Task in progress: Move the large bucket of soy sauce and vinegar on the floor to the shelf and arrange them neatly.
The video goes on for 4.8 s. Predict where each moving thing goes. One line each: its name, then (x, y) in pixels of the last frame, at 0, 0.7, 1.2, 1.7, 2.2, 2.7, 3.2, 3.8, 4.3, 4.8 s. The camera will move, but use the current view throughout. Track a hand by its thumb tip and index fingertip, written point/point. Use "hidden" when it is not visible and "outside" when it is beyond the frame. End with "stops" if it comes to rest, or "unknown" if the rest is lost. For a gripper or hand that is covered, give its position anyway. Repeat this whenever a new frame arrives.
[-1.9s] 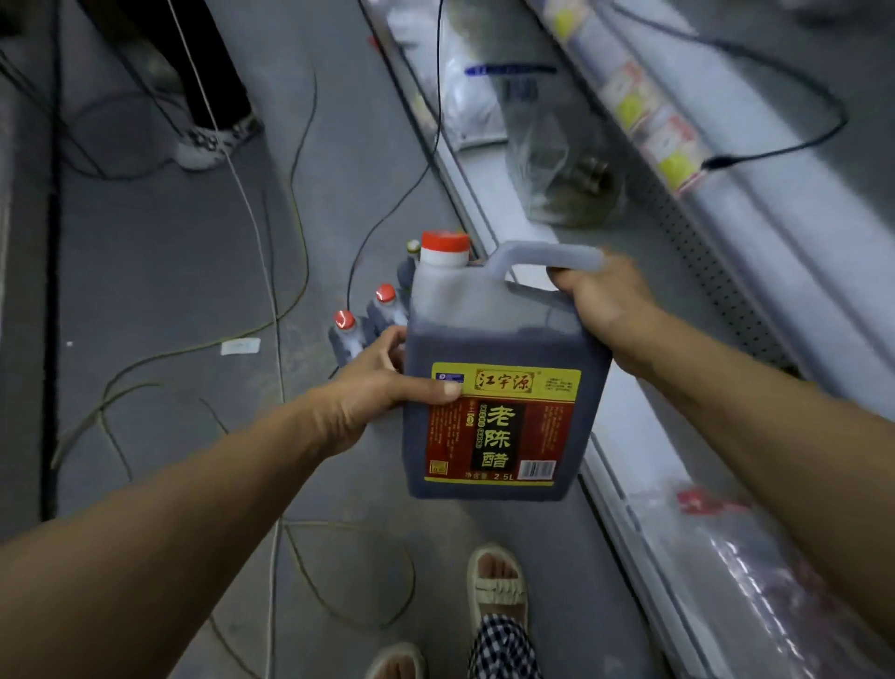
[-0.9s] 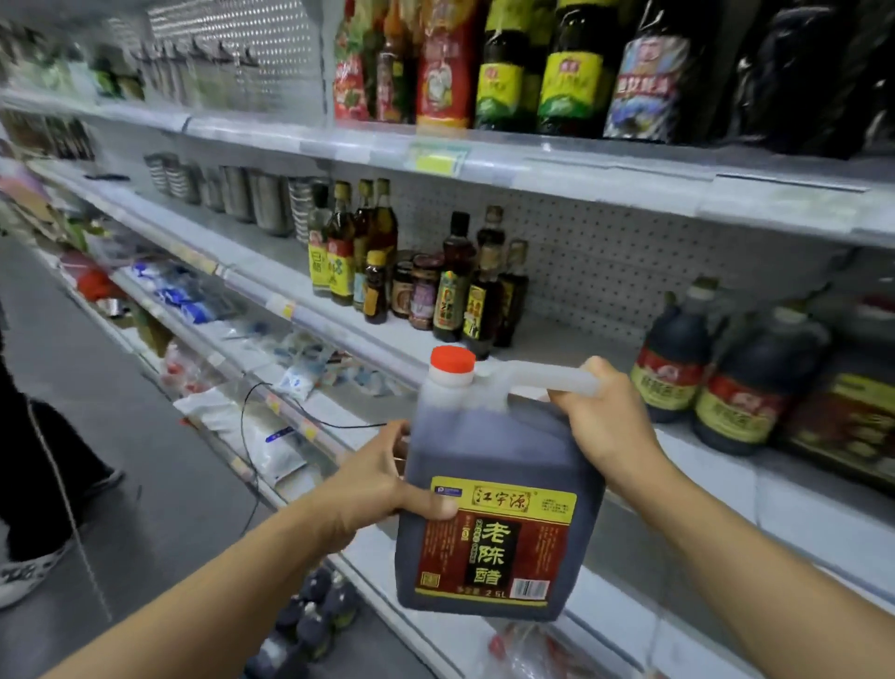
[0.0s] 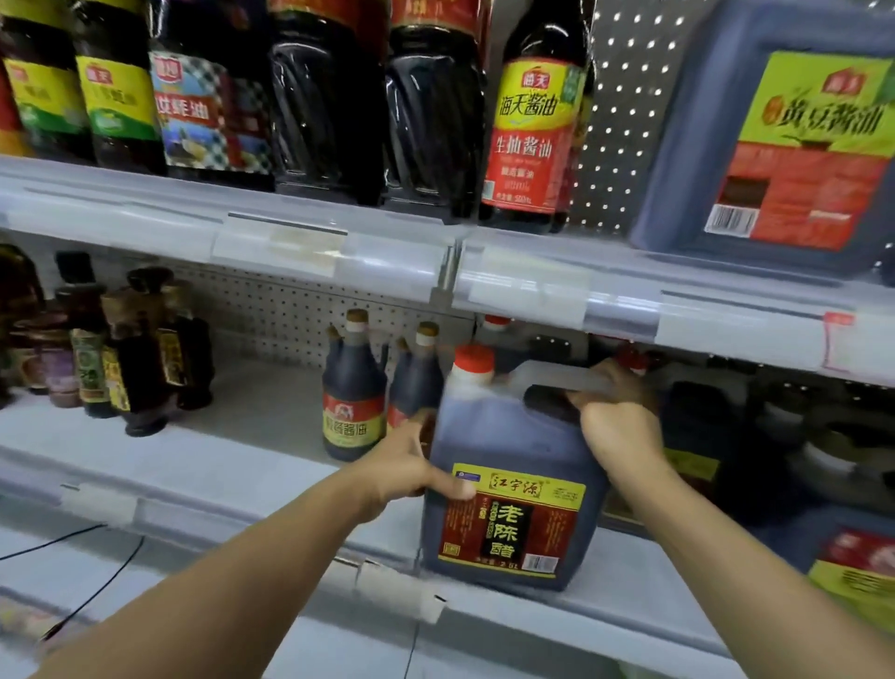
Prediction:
large red-capped vinegar jug: (515, 483) (511, 468) (515, 460) (521, 434) (525, 428) (523, 425) (520, 419) (523, 424) (523, 424) hidden
left hand: (473, 495)/(466, 431) (471, 494)/(453, 443) (469, 519)/(444, 477) (480, 490)/(458, 466) (483, 482)/(458, 449) (480, 478)/(448, 452) (482, 470)/(451, 441) (447, 495)/(424, 463) (159, 576)/(151, 543) outside
right hand: (587, 397)/(585, 402) (565, 407)/(586, 394) (534, 527)/(584, 482) (545, 501)/(572, 488) (547, 494)/(571, 493) (553, 496)/(565, 502) (556, 490)/(572, 494) (488, 506)/(525, 483) (226, 564)/(258, 520) outside

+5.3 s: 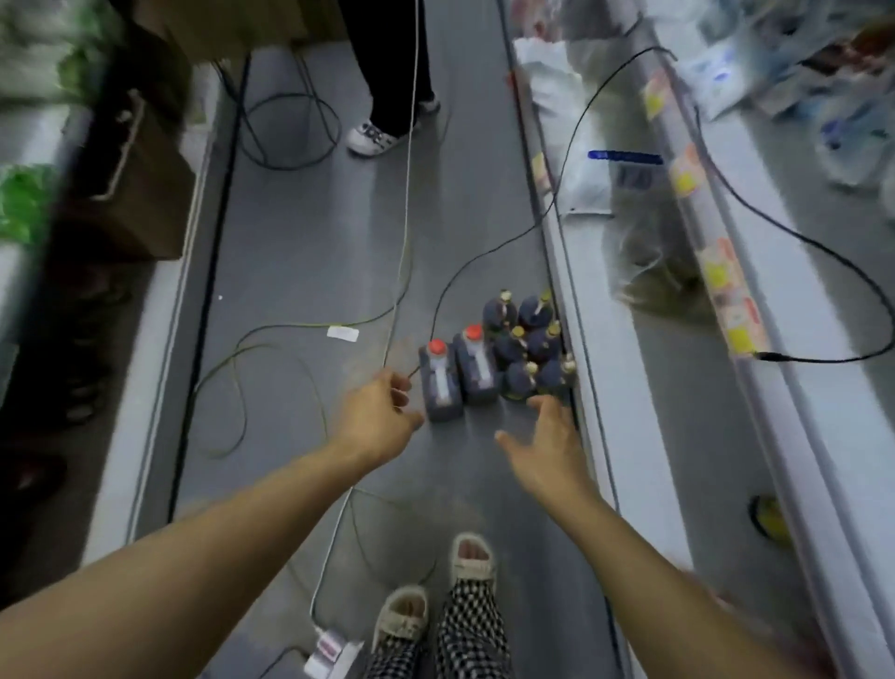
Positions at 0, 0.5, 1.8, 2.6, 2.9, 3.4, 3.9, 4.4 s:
large red-capped vinegar jug: (441, 381) (441, 381) (520, 452) (518, 440) (511, 452) (556, 441) (781, 492) outside
left hand: (424, 411)/(410, 385) (403, 407)/(393, 395) (487, 462)/(481, 418) (504, 446)/(495, 421) (496, 459)/(486, 429) (538, 464)/(526, 409) outside unknown
right hand: (498, 428)/(528, 398) (440, 396)/(451, 390) (526, 445)/(533, 441) (543, 416)/(546, 413) (539, 420)/(543, 422) (621, 403)/(636, 420) outside unknown

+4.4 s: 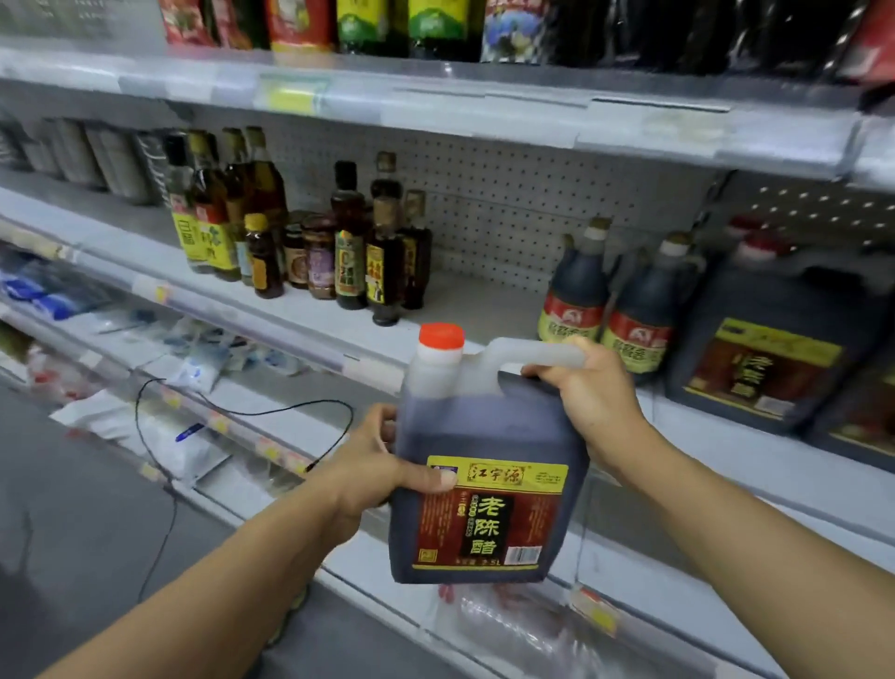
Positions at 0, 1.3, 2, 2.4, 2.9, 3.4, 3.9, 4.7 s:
large red-capped vinegar jug: (487, 469) outside outside outside outside outside outside hidden
left hand: (453, 486)/(425, 420) outside/(890, 390) outside/(862, 422) outside/(873, 430) outside/(873, 431) outside/(885, 433) outside/(857, 416) (439, 474)/(427, 456)
right hand: (522, 364)/(537, 369) outside outside outside outside outside outside (504, 469)/(528, 406)

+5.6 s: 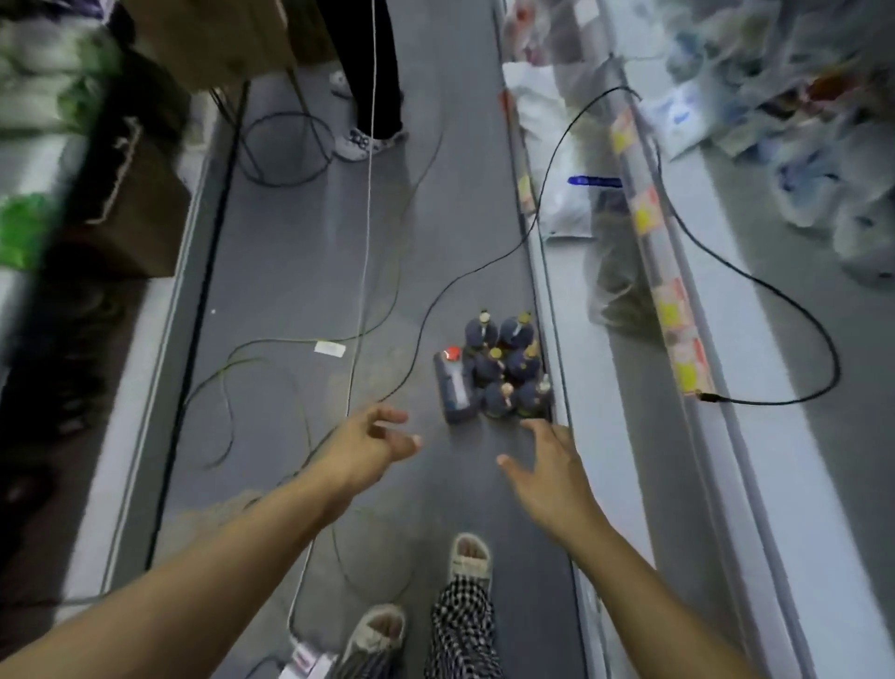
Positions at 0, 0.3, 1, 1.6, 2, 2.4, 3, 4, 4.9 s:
large red-capped vinegar jug: (456, 385) (456, 385) (452, 386) (481, 455) (487, 447) (482, 455) (491, 437) hidden hidden
left hand: (421, 439)/(410, 418) (435, 410)/(424, 399) (425, 431)/(417, 421) (462, 465)/(459, 427) (473, 453)/(481, 427) (470, 460)/(467, 432) (465, 449)/(466, 399) unknown
right hand: (499, 450)/(523, 413) (471, 423)/(484, 400) (454, 396)/(466, 393) (498, 459)/(500, 439) (511, 435)/(518, 433) (514, 426)/(519, 431) (535, 384)/(548, 396) unknown

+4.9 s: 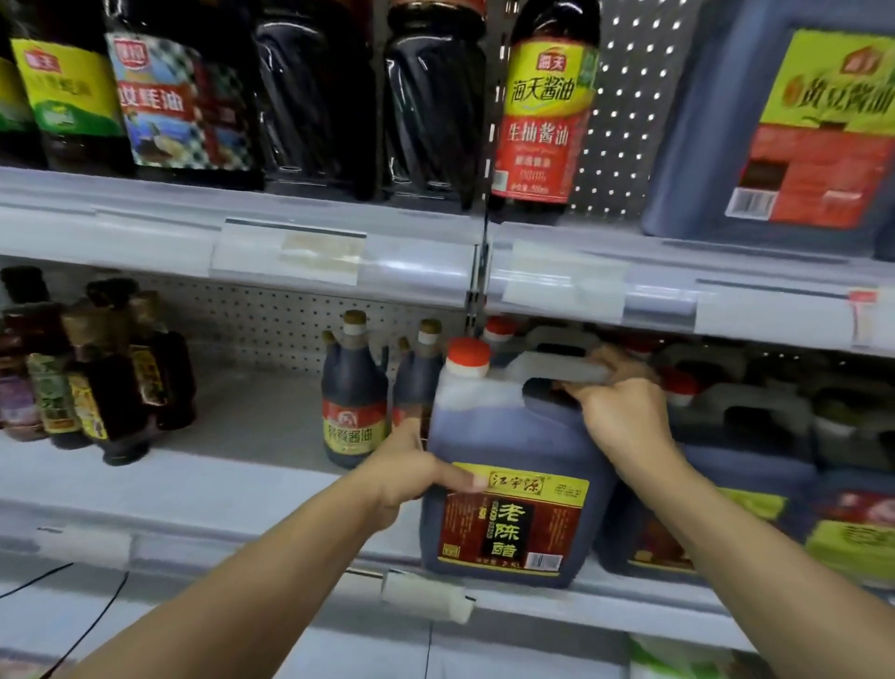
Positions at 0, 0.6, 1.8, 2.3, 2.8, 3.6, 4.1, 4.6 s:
large red-capped vinegar jug: (713, 483) (713, 483) (713, 483) (708, 484) (696, 483) (688, 476) (694, 491) (694, 491)
large red-capped vinegar jug: (515, 473) (535, 478) (536, 459) stops
left hand: (480, 489)/(473, 436) (507, 494)/(494, 449) (508, 524)/(485, 471) (509, 536)/(484, 479) (511, 539)/(479, 469) (508, 525)/(484, 465) (510, 523)/(483, 461) (506, 521)/(496, 479)
right hand: (559, 373)/(563, 358) (595, 398)/(590, 384) (571, 518)/(658, 443) (620, 547)/(736, 497) (627, 557)/(776, 521) (632, 524)/(767, 490) (603, 481)/(679, 429) (592, 439)/(626, 430)

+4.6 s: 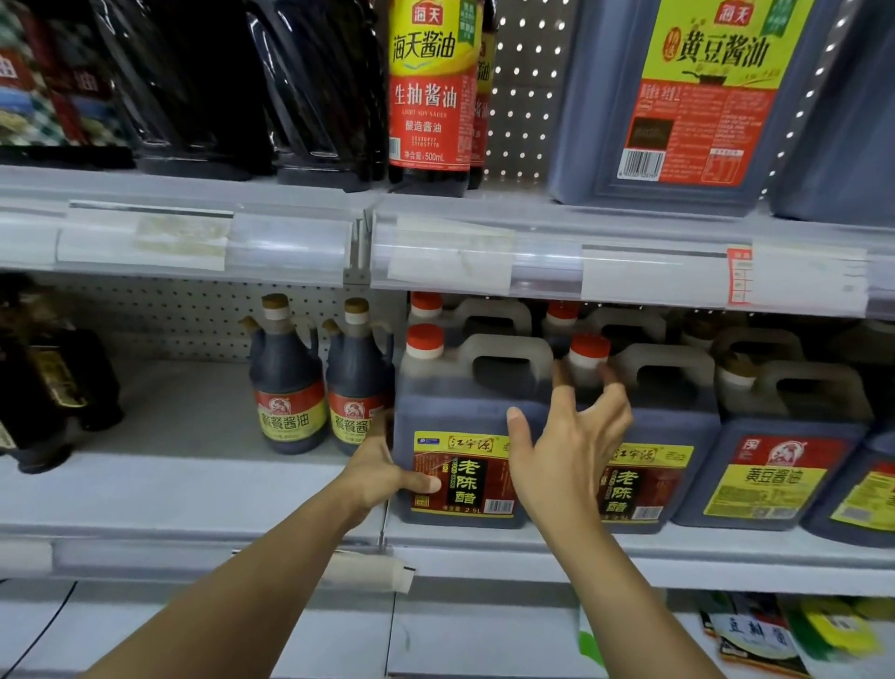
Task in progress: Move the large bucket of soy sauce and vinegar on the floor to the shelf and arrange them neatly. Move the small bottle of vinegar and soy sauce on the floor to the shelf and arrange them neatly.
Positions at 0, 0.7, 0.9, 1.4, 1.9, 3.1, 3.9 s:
large red-capped vinegar jug: (468, 431) (497, 427) (497, 427) hidden hidden hidden hidden
left hand: (438, 494)/(430, 453) (285, 520)/(264, 479) (120, 599)/(121, 560) outside outside outside outside
right hand: (514, 408)/(547, 397) (310, 503)/(360, 417) (157, 583)/(206, 479) outside outside outside outside

